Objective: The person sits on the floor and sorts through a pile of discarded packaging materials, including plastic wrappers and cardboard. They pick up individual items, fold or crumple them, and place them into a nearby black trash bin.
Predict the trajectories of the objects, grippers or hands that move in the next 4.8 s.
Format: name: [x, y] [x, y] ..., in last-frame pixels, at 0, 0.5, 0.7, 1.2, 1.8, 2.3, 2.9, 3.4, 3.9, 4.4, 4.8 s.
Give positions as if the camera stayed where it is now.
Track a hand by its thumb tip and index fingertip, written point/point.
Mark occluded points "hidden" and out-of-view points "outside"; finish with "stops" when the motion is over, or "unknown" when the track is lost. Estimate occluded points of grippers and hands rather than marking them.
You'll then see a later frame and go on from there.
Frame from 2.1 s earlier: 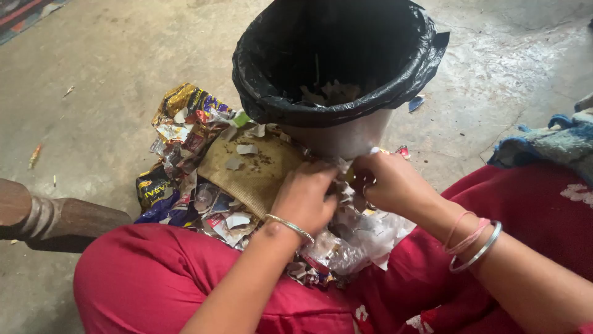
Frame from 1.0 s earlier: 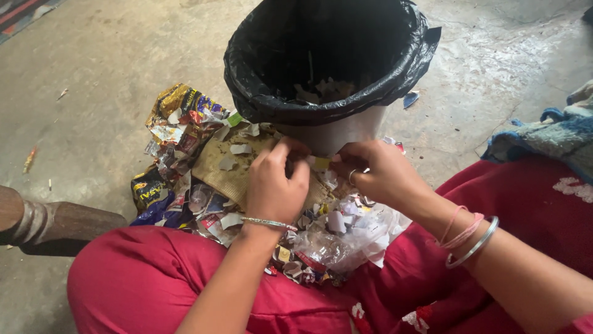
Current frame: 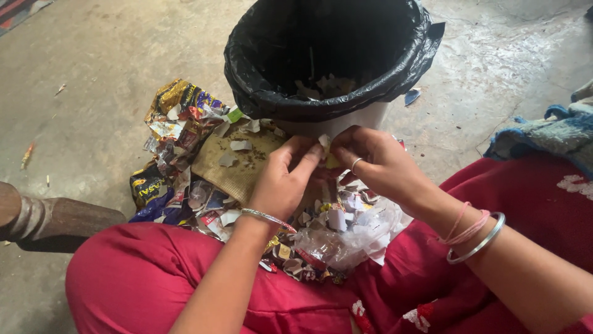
red printed carton scraps: hidden [338, 189] [339, 189] [337, 187] [336, 186] [338, 188] [337, 187] [354, 182] [337, 160] [348, 178] [338, 178]
left hand: [318, 149]/[326, 151] [321, 155]/[323, 153] [317, 154]/[323, 154] [313, 150]/[325, 141] [327, 152]/[329, 145] [323, 154]/[326, 148] [331, 164]/[329, 153] [329, 188]/[341, 175] [323, 157]/[329, 158] [338, 172]/[331, 159] [350, 188]/[338, 168]
right hand: [339, 153]/[334, 149] [331, 160]/[332, 155] [331, 158]/[327, 152] [333, 157]/[335, 150] [343, 151]/[338, 154] [321, 157]/[322, 155] [351, 154]/[347, 152] [353, 158]/[358, 157] [361, 148]/[355, 134] [345, 139]/[328, 148] [345, 134]/[333, 163]

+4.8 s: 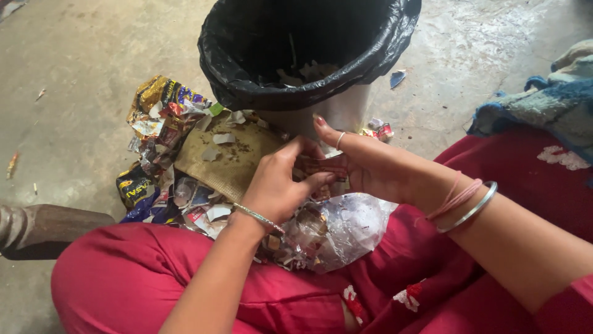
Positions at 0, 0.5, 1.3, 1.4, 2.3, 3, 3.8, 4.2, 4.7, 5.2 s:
red printed carton scraps: [321, 169] [325, 174] hidden hidden [287, 77] stops
bunch of white paper scraps: hidden hidden hidden hidden [316, 175] [306, 154] [306, 153] [313, 155] [308, 154] [310, 151]
left hand: [332, 178]/[319, 159] [335, 185]/[325, 167] outside/[273, 2] [307, 43]/[287, 60] [321, 185]/[318, 166] [315, 161]/[312, 136] [318, 152]/[309, 136] [310, 156]/[308, 142] [312, 152]/[309, 149] [305, 147]/[305, 153]
right hand: [323, 123]/[314, 154] [332, 122]/[322, 153] [339, 118]/[319, 137] [334, 127]/[318, 138] [353, 168]/[341, 156] [318, 157]/[317, 152] [323, 143]/[320, 142] [324, 141]/[314, 140] [324, 152]/[320, 146] [317, 153]/[313, 148]

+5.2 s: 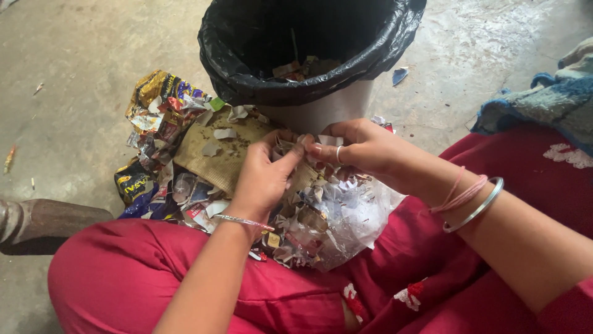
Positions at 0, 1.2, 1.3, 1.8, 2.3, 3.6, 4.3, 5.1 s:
bunch of white paper scraps: [310, 146] [318, 148] [318, 149] [304, 154] [305, 152] [305, 150] [309, 151] [297, 152]
left hand: [306, 141]/[305, 147] [306, 131]/[298, 141] [310, 135]/[296, 146] [305, 124]/[306, 135] [304, 128]/[299, 136] [319, 136]/[314, 135] [326, 133]/[314, 140] [312, 143]/[299, 137]
right hand: [318, 147]/[314, 142] [332, 145]/[325, 141] [335, 148]/[330, 131] [326, 150]/[320, 146] [328, 160]/[316, 151] [326, 136]/[320, 141] [350, 134]/[339, 137] [336, 114]/[311, 139]

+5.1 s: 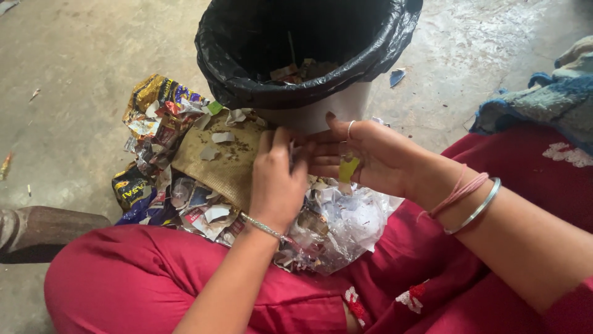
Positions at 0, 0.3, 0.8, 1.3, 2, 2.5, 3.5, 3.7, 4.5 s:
tan corrugated cardboard sheet: [229, 156] [229, 156] [229, 156] [229, 156] [229, 156] [229, 156] [252, 164] [252, 165] [273, 112]
bunch of white paper scraps: [294, 153] [325, 159] [290, 138] [297, 110] [308, 66] stops
small yellow-green scrap: [348, 169] [351, 186] [355, 213] stops
left hand: [308, 144]/[296, 138] [338, 156]/[336, 145] [318, 116]/[305, 137] unknown
right hand: [332, 115]/[307, 140] [343, 97]/[309, 132] [333, 125]/[318, 138] [332, 137]/[314, 144] [329, 169]/[316, 158] [336, 184]/[318, 161] [298, 173]/[306, 146] [299, 164]/[302, 143] [321, 121]/[305, 140]

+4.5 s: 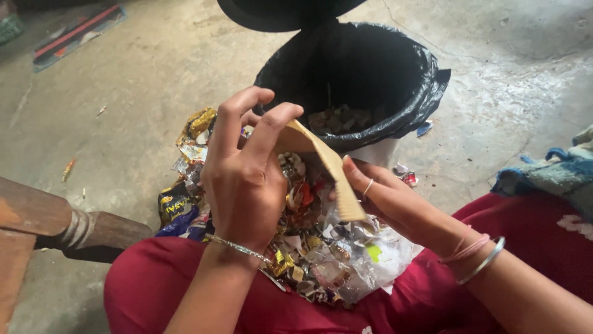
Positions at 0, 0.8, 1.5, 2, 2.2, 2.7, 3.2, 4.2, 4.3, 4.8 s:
tan corrugated cardboard sheet: [313, 153] [381, 76] [363, 104] stops
bunch of off-white paper scraps: hidden hidden hidden hidden hidden hidden hidden [336, 187] [335, 189] [345, 176]
left hand: [271, 138]/[293, 110] [326, 71]/[347, 48] [348, 208]/[353, 189] [331, 202]/[343, 188] [328, 194]/[334, 172] [306, 171]/[302, 164] [323, 192]/[313, 174] [349, 180]/[338, 164] [351, 183]/[341, 170] [335, 171]/[333, 167]
right hand: [350, 162]/[333, 175] [367, 163]/[345, 171] [362, 214]/[359, 181] [376, 197]/[361, 182] [361, 208]/[352, 181] [368, 201]/[347, 183] [335, 197]/[334, 173] [361, 187]/[355, 174] [361, 184]/[350, 177] [347, 179]/[342, 170]

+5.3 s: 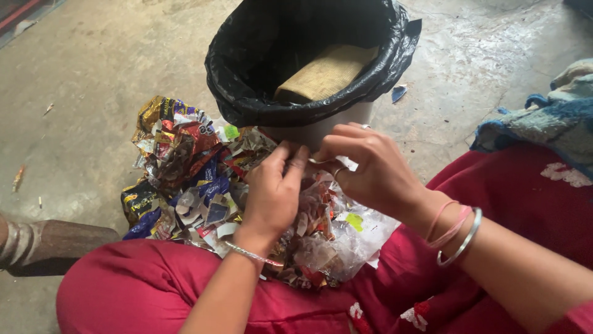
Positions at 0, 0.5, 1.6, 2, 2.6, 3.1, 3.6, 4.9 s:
bunch of off-white paper scraps: [316, 163] [314, 174] [314, 161] [315, 158] [338, 164] [324, 166] [319, 157] [306, 181]
left hand: [305, 148]/[305, 150] [260, 143]/[258, 141] [320, 161]/[315, 146] [315, 158]/[309, 152] [326, 169]/[329, 156] [324, 159]/[312, 148] [315, 160]/[310, 152] [292, 148]/[301, 152]
right hand: [331, 165]/[325, 159] [318, 176]/[316, 170] [326, 151]/[325, 152] [323, 149]/[322, 157] [348, 159]/[334, 154] [330, 161]/[320, 151] [332, 169]/[318, 149] [316, 177]/[307, 163]

